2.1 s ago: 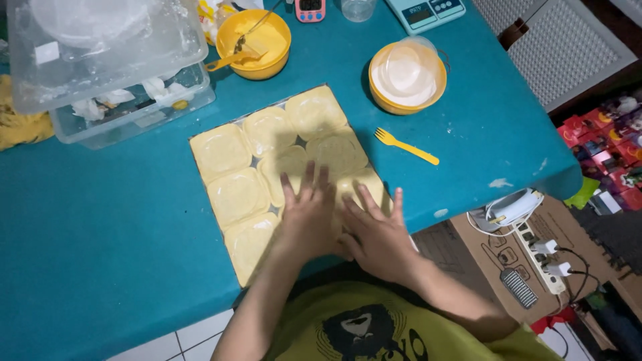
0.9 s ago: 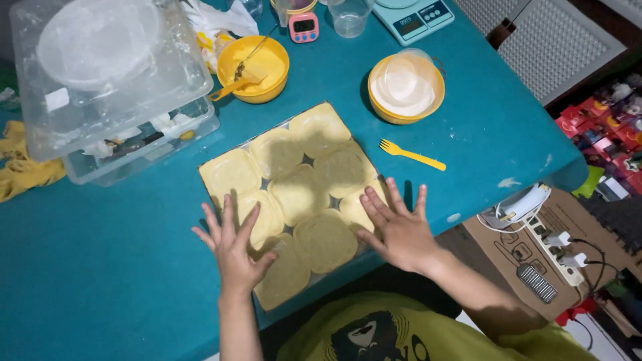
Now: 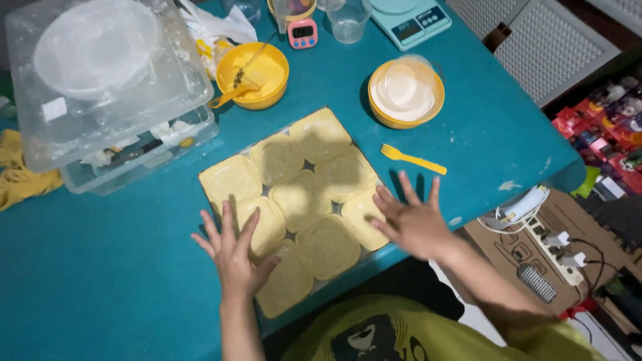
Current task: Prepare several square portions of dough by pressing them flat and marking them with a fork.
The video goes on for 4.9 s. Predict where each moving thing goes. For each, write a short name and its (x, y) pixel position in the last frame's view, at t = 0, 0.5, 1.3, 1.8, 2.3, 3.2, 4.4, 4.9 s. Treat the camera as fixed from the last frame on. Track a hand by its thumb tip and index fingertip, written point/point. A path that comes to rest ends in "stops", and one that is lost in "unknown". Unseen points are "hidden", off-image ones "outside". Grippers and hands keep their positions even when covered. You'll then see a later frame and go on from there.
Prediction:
right hand: (372, 225)/(372, 193) (381, 191)/(376, 184) (358, 233)/(353, 202) (366, 260)/(365, 224) (384, 245)/(386, 208) (396, 264)/(371, 241) (362, 267)/(364, 224) (341, 253)/(350, 207)

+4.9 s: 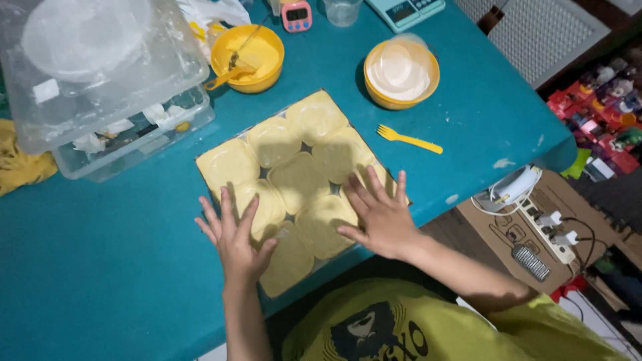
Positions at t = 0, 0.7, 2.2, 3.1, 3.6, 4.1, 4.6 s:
flour-dusted clear plastic cup: (403, 63) (403, 63) (403, 63) (403, 63) (406, 50) (378, 189) (375, 189)
left hand: (281, 237)/(258, 200) (282, 238)/(258, 199) (272, 227)/(253, 198) (273, 228)/(255, 195) (273, 229)/(254, 196) (281, 238)/(261, 199) (331, 238)/(317, 195)
right hand: (341, 231)/(350, 185) (376, 233)/(376, 196) (422, 240)/(383, 209) (367, 202)/(360, 173) (385, 75)/(389, 72) (384, 221)/(380, 214) (381, 220)/(378, 213)

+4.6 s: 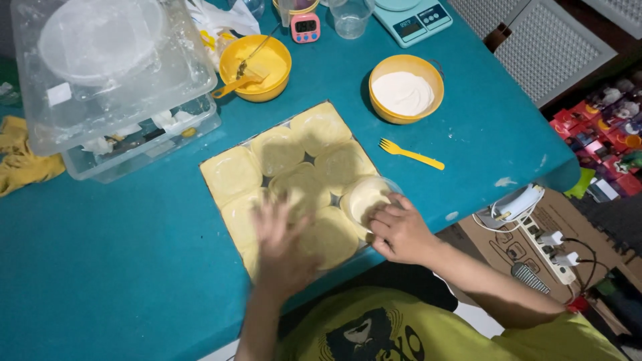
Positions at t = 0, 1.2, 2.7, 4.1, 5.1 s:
yellow plastic fork: (412, 154) hidden (392, 207) (384, 193) (419, 215)
flour-dusted clear plastic cup: (371, 203) (396, 154) (401, 77) stops
left hand: (325, 250)/(313, 207) (410, 265)/(391, 202) outside/(523, 353) (274, 185)/(258, 170) (272, 184)/(259, 169)
right hand: (377, 233)/(373, 226) (398, 186)/(394, 173) (366, 215)/(362, 201) (356, 205)/(352, 193) (388, 217)/(387, 203)

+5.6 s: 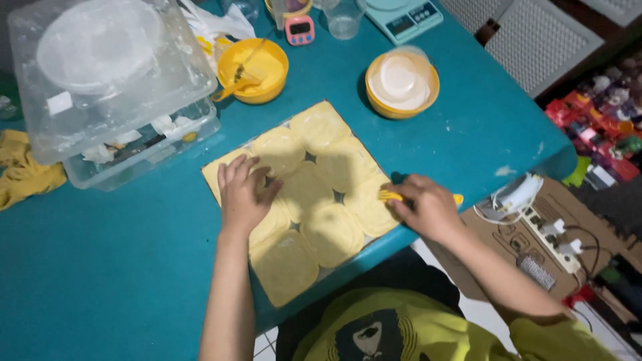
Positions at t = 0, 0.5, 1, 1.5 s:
yellow plastic fork: (419, 198) (424, 207) (395, 139) (395, 139)
left hand: (279, 185)/(267, 171) (259, 172)/(254, 161) (240, 176)/(233, 161) (248, 172)/(237, 155)
right hand: (392, 200)/(389, 188) (394, 221)/(388, 206) (307, 168)/(296, 138) (263, 159)/(251, 138)

